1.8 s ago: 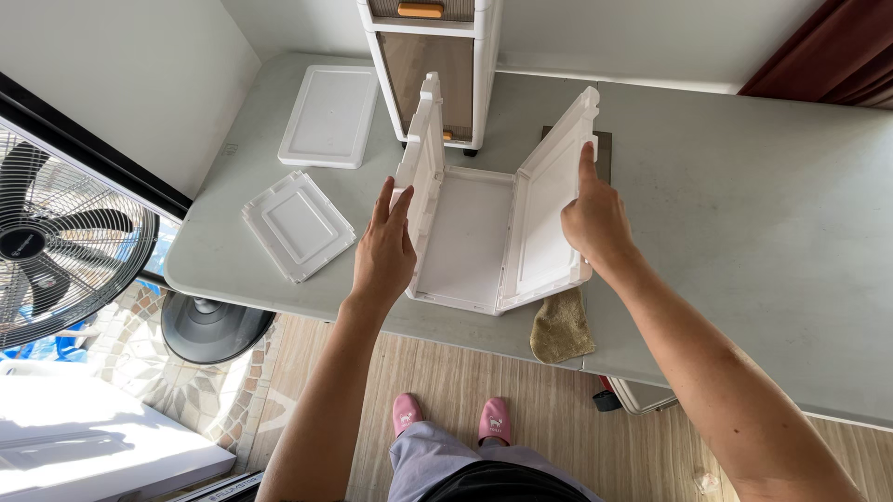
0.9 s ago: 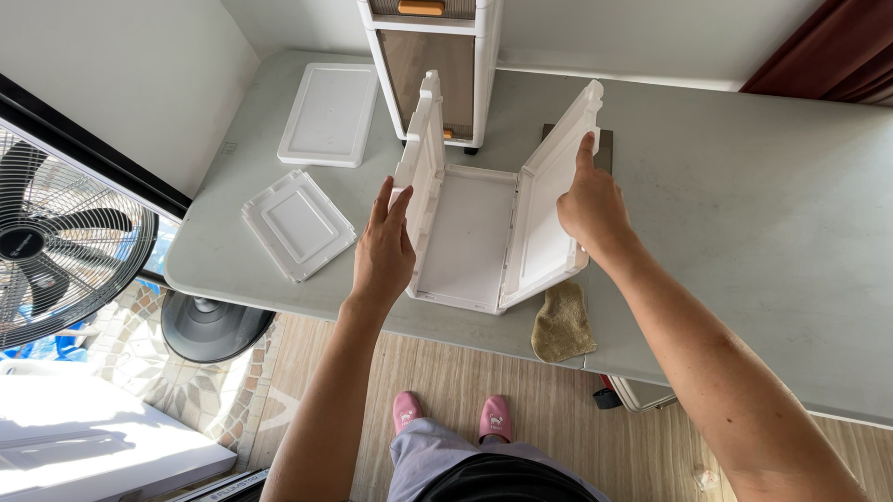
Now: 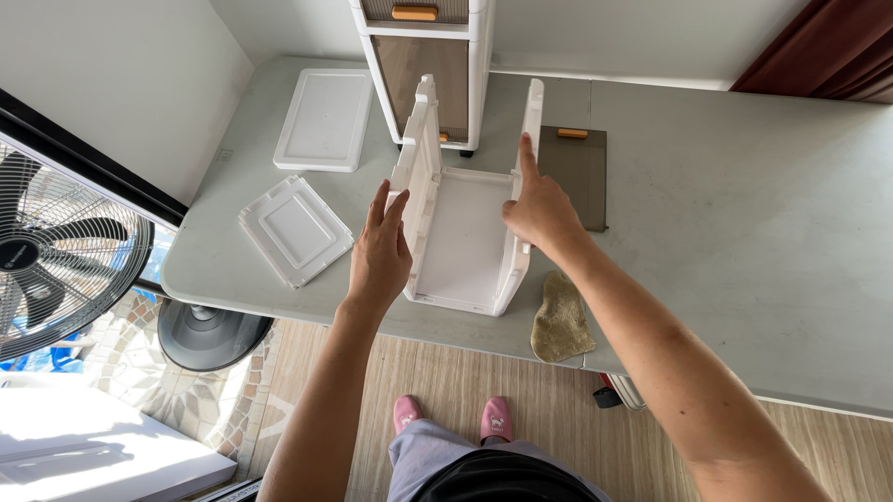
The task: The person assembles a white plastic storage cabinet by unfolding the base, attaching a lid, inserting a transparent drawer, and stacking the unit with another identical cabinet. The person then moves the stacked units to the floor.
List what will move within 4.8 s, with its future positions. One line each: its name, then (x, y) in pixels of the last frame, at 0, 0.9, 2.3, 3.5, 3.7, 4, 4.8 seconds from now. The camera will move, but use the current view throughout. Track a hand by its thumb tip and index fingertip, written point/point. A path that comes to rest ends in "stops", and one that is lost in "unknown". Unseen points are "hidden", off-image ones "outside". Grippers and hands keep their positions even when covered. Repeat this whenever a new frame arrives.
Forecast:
white plastic cabinet base with hinged wall: (452, 231) (435, 234) (408, 252) stops
large white notched side panel: (520, 206) (517, 177) (448, 168) (462, 222) (463, 221) (465, 215) (483, 217)
left hand: (396, 227)/(405, 195) (411, 175)/(423, 157) (449, 240)/(440, 197) (468, 317)/(459, 291) (470, 319)/(462, 297) (472, 319)/(463, 299) (484, 322)/(469, 315)
right hand: (517, 211)/(535, 141) (551, 198)/(524, 139) (582, 282)/(578, 247) (618, 300)/(636, 271) (618, 298)/(632, 271) (614, 301)/(624, 275) (594, 312)/(597, 292)

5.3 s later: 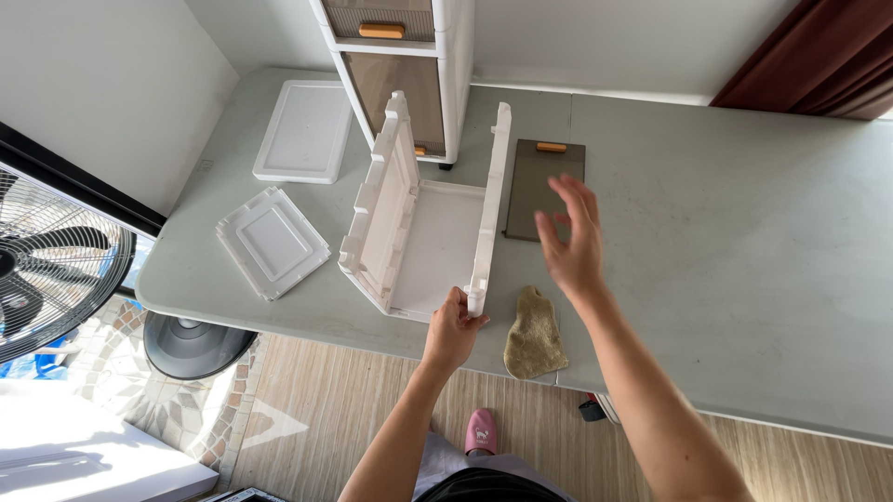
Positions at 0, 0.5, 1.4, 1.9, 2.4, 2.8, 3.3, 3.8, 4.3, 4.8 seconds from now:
white plastic cabinet base with hinged wall: (423, 241) (423, 241) (400, 237) (392, 227) (400, 194) (414, 176) (417, 173) (418, 183) stops
large white notched side panel: (490, 212) (482, 215) (465, 230) (439, 255) (411, 239) (401, 214) (401, 206) (389, 226) stops
small white notched end panel: (272, 243) (272, 243) (272, 243) (272, 243) (272, 243) (272, 243) (272, 243) (272, 243) (269, 220) (238, 223)
left hand: (486, 317)/(471, 308) (480, 318)/(467, 311) (456, 323)/(441, 313) (407, 322)/(399, 298) (360, 273)/(351, 253) (347, 231)/(344, 211) (351, 224)/(347, 198) (321, 257)/(315, 242) (312, 283)/(310, 278) (302, 275)/(297, 279)
right hand: (541, 214)/(551, 183) (476, 154)/(492, 118) (476, 166)/(484, 157) (485, 182)/(492, 190) (476, 215)/(485, 204) (475, 221)/(474, 195) (478, 219)/(472, 198) (384, 281)/(366, 274) (375, 299)/(364, 296) (348, 297)/(344, 292)

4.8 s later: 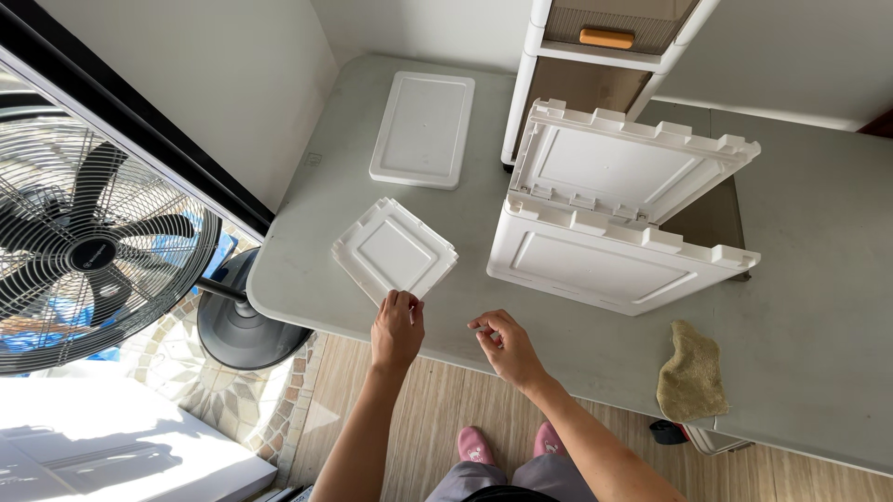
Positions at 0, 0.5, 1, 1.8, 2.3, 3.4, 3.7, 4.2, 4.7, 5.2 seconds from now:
white plastic cabinet base with hinged wall: (586, 206) (586, 206) (586, 206) (586, 206) (613, 214) (628, 232) (614, 231) (609, 229) stops
large white notched side panel: (607, 262) (607, 262) (607, 262) (607, 262) (583, 267) (571, 230) (545, 212) (545, 203) (556, 199) (552, 195)
small white notched end panel: (395, 252) (393, 291) (425, 352) outside outside outside outside (871, 335) (843, 333) (830, 327)
left hand: (419, 304)/(413, 307) (395, 300)/(397, 301) (276, 339)/(307, 336) (727, 273)/(700, 242) (748, 287)/(731, 251) (683, 303)/(688, 266) (643, 298)/(650, 256) (633, 302)/(638, 256) (638, 299)/(648, 277) (622, 304)/(637, 288)
right hand: (479, 333)/(471, 327) (492, 330)/(483, 323) (549, 333)/(531, 332) outside outside (815, 307)/(809, 299) (780, 322)/(762, 304) (721, 298)/(686, 291) (702, 292)/(671, 272) (699, 283)/(666, 267)

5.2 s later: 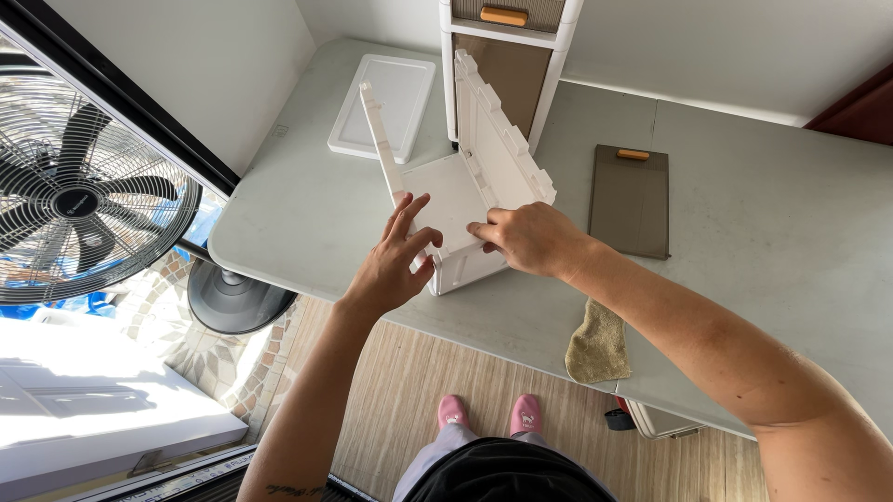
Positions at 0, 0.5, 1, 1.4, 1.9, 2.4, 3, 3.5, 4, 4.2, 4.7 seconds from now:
left hand: (431, 262)/(436, 248) (427, 267)/(432, 251) (440, 273)/(425, 253) (437, 263)/(419, 261) (431, 263)/(417, 256) (427, 259)/(415, 250) (428, 262)/(417, 253) (428, 261)/(413, 256) (427, 260)/(415, 256) (428, 260)/(418, 253) (428, 261)/(424, 254)
right hand: (496, 243)/(470, 230) (496, 225)/(472, 207) (483, 233)/(465, 213) (484, 229)/(470, 216) (523, 249)/(532, 217) (547, 226)/(538, 223) (534, 232)/(528, 208) (524, 225)/(512, 206) (522, 227)/(505, 214) (518, 228)/(499, 215) (518, 237)/(503, 219)

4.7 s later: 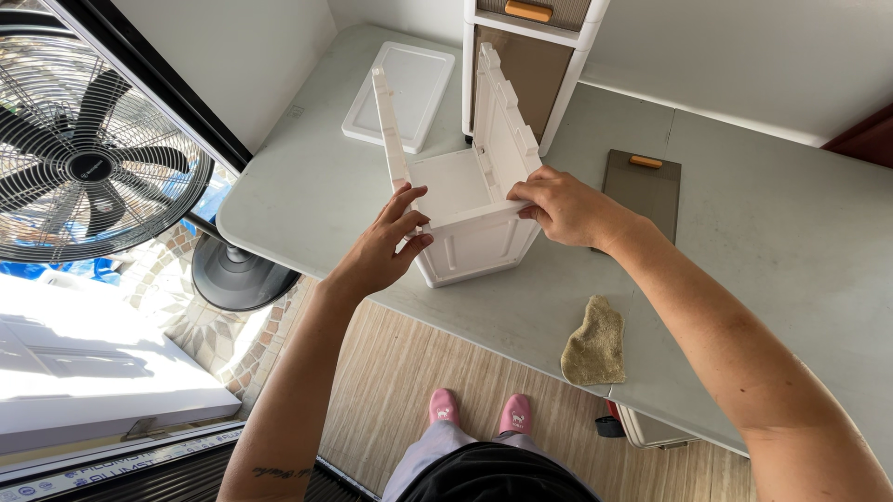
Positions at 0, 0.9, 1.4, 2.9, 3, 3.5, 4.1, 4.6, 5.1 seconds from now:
white plastic cabinet base with hinged wall: (466, 180) (466, 184) (466, 184) (465, 181) (465, 182) (463, 182) (466, 199) stops
large white notched side panel: (396, 152) (393, 156) (393, 150) (391, 150) (392, 151) (391, 149) (407, 170) (397, 196) (398, 192)
small white notched end panel: (480, 243) (478, 248) (478, 247) (477, 244) (477, 245) (476, 245) (482, 262) (489, 275) (488, 273)
left hand: (429, 240)/(426, 232) (427, 242)/(428, 237) (432, 238)/(429, 240) (442, 240)/(426, 237) (441, 237)/(425, 237) (441, 250)/(432, 213) (458, 270)/(408, 214) (449, 291)/(399, 248) (452, 298)/(404, 254)
right hand: (525, 217)/(510, 197) (525, 230)/(510, 211) (521, 228)/(500, 212) (524, 221)/(495, 187) (520, 222)/(495, 187) (520, 223)/(495, 186) (513, 246)/(502, 208) (526, 272)/(544, 227) (507, 283)/(540, 237)

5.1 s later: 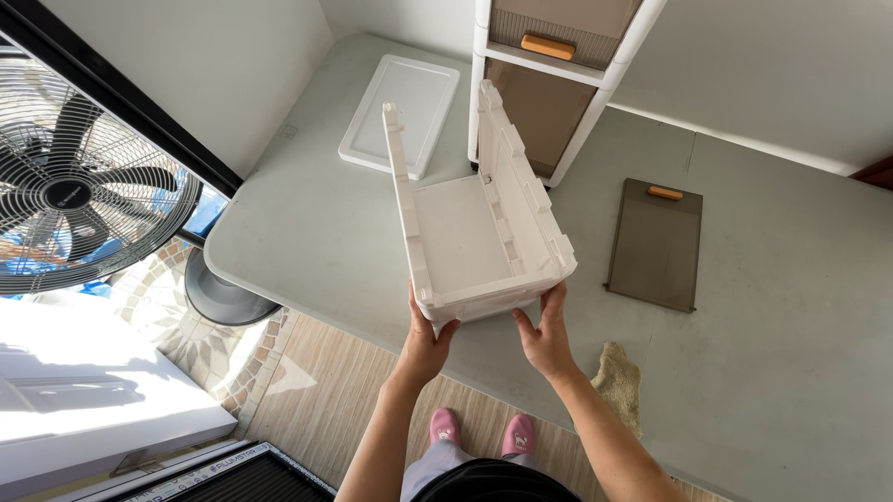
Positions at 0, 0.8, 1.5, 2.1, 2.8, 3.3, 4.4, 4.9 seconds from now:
white plastic cabinet base with hinged wall: (474, 226) (483, 239) (501, 218) (520, 198) (513, 184) (515, 178) (493, 284) (512, 291)
large white notched side panel: (407, 209) (421, 247) (458, 258) (497, 246) (500, 240) (507, 232) (569, 273) (605, 271)
small white notched end panel: (495, 297) (536, 287) (586, 238) (617, 203) (622, 178) (627, 169) (547, 177) (543, 182)
left hand: (456, 321)/(410, 273) (513, 365)/(445, 310) (562, 371)/(514, 299) (490, 310)/(490, 298) (424, 95)/(418, 51) (438, 95)/(436, 87) (440, 273)/(427, 237) (493, 323)/(466, 265)
right hand: (514, 308)/(551, 263) (534, 307)/(561, 261) (606, 252)/(615, 218) (593, 261)/(596, 236) (610, 244)/(620, 218) (624, 229)/(634, 199) (610, 220)/(635, 172) (588, 275)/(626, 200)

